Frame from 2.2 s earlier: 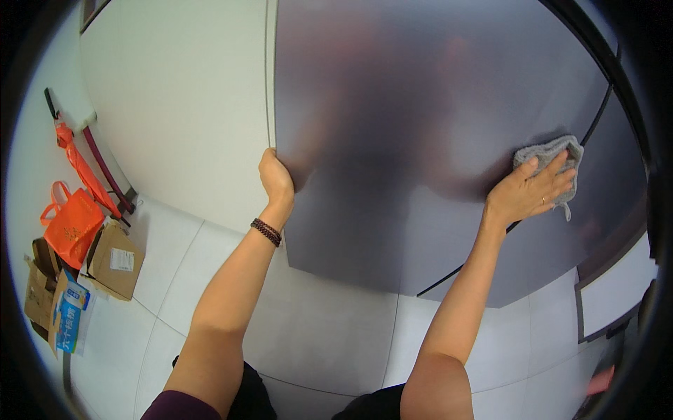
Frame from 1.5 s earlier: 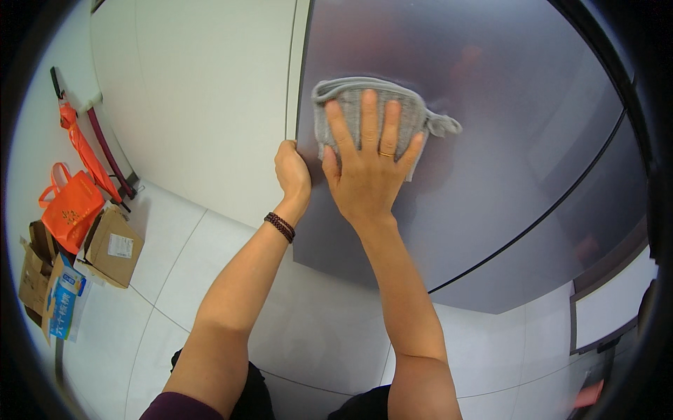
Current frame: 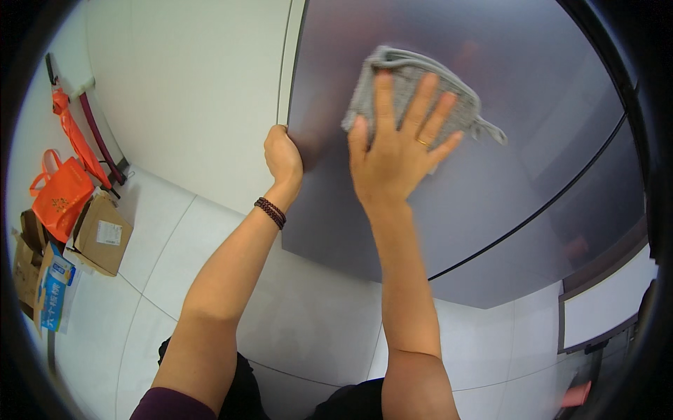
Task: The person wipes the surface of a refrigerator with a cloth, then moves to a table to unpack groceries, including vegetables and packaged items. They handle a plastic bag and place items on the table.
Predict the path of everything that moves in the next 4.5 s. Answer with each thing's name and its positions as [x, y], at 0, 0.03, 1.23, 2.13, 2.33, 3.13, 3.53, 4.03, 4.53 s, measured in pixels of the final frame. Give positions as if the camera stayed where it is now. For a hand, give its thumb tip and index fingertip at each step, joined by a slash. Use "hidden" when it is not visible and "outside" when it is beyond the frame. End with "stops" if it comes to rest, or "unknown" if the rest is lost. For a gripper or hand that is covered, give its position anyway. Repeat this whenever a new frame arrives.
gray cleaning cloth: [412, 103] [398, 104] [559, 173] [558, 172] [558, 172] [556, 173] [554, 173] [555, 174] [459, 105]
right hand: [366, 120]/[389, 78] [352, 123]/[369, 79] [542, 156]/[573, 155] unknown

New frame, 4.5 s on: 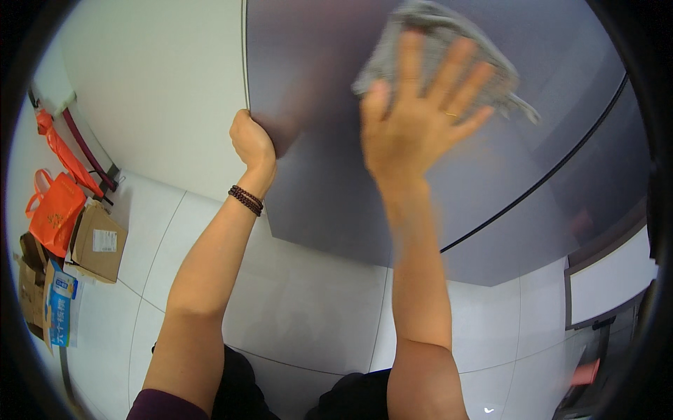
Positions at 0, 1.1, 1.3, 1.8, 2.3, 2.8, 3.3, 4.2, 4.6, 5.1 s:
gray cleaning cloth: [439, 65] [524, 38] outside [589, 49] hidden outside [591, 51] hidden [609, 219] [640, 156]
left hand: [244, 113]/[262, 119] [266, 117]/[280, 118] [266, 117]/[279, 119] [262, 107]/[276, 108] [265, 107]/[278, 106] [249, 101]/[267, 100] [233, 101]/[246, 92] [210, 108]/[224, 105] [228, 103]/[239, 93] [216, 105]/[226, 98]
right hand: [381, 84]/[409, 34] [479, 28]/[527, 11] [302, 16]/outside [561, 49]/[590, 29] unknown

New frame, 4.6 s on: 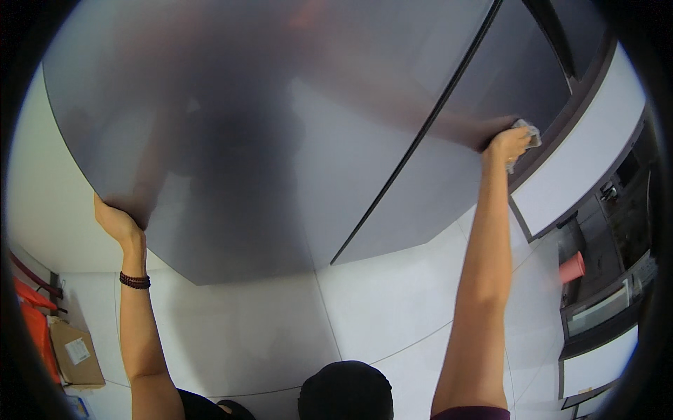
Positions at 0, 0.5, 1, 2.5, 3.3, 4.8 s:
gray cleaning cloth: [524, 139] [544, 67] [415, 226] [498, 47] [541, 39] [441, 221]
left hand: [97, 194]/[103, 178] [91, 198]/[98, 185] [86, 200]/[92, 187] [95, 196]/[104, 184] [95, 197]/[103, 185] unknown
right hand: [522, 122]/[523, 131] [535, 54]/[551, 60] [434, 219]/[427, 217] [469, 54]/[500, 32] [526, 38]/[545, 25] [457, 212]/[444, 208]

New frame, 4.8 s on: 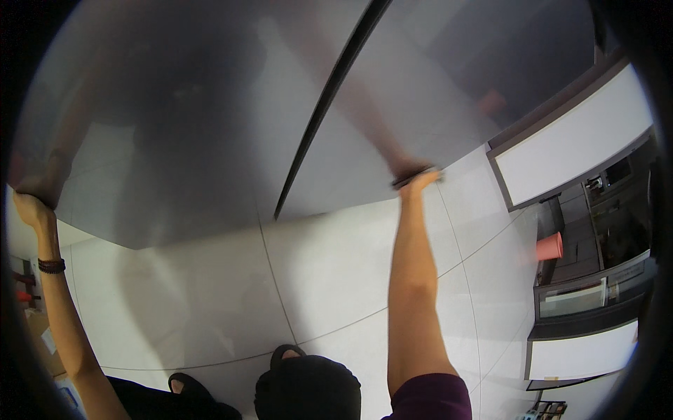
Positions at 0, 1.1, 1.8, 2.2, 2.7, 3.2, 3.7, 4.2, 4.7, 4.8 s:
gray cleaning cloth: [417, 176] [372, 189] [332, 205] [385, 111] [285, 213] outside hidden hidden hidden hidden
right hand: [438, 170]/[423, 162] [406, 181]/[391, 169] [369, 190]/[374, 188] [356, 121]/[414, 109] [302, 207]/[290, 197] outside unknown

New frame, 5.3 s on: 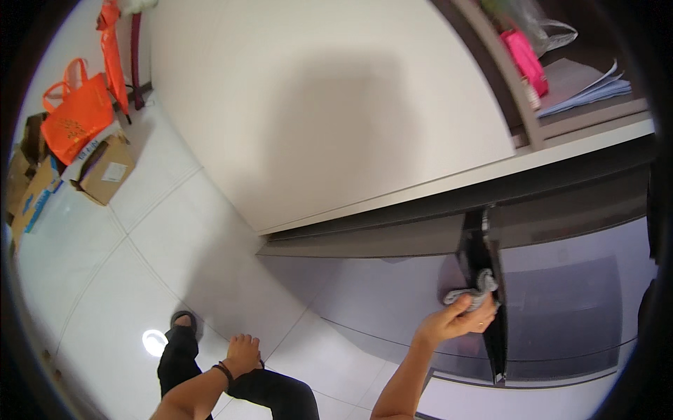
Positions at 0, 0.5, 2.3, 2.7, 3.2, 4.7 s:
gray cleaning cloth: [473, 293] [449, 287] [487, 173] [527, 72] [545, 12] hidden
clear plastic bag of long green vegetables: [517, 16] [517, 16] [485, 14] outside hidden hidden
left hand: [258, 357]/[254, 347] [205, 403]/[199, 392] [427, 15]/outside outside unknown
right hand: [467, 295]/[485, 287] [446, 290]/[450, 281] [490, 196]/[468, 174] [514, 84]/[515, 84] outside unknown

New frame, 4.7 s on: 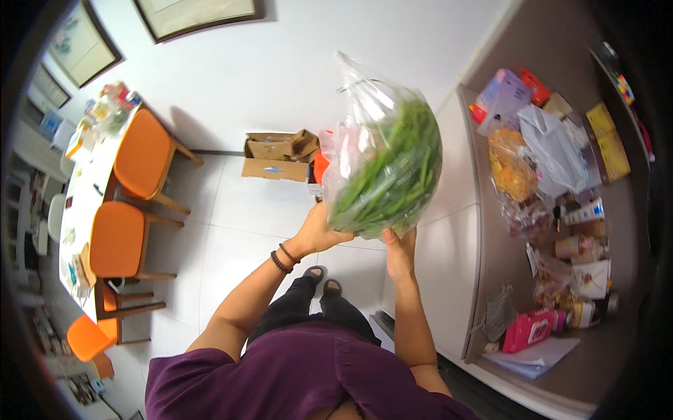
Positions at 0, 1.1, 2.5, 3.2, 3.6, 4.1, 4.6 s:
clear plastic bag of long green vegetables: [386, 173] [163, 194] [72, 227] [84, 226] [86, 227] [87, 230] [83, 233]
smartphone in a dark red case: [69, 203] [69, 203] [69, 203] [69, 203] [68, 202] [76, 200] [94, 178]
left hand: [352, 235]/[353, 203] [177, 242]/[165, 217] [80, 228]/[75, 236] [93, 230]/[88, 239] stops
right hand: [382, 230]/[401, 197] [171, 200]/[176, 200] [93, 204]/[96, 199] [84, 193]/[84, 185] [77, 207]/[75, 190] [86, 197]/[80, 186] [99, 164]/[89, 167]

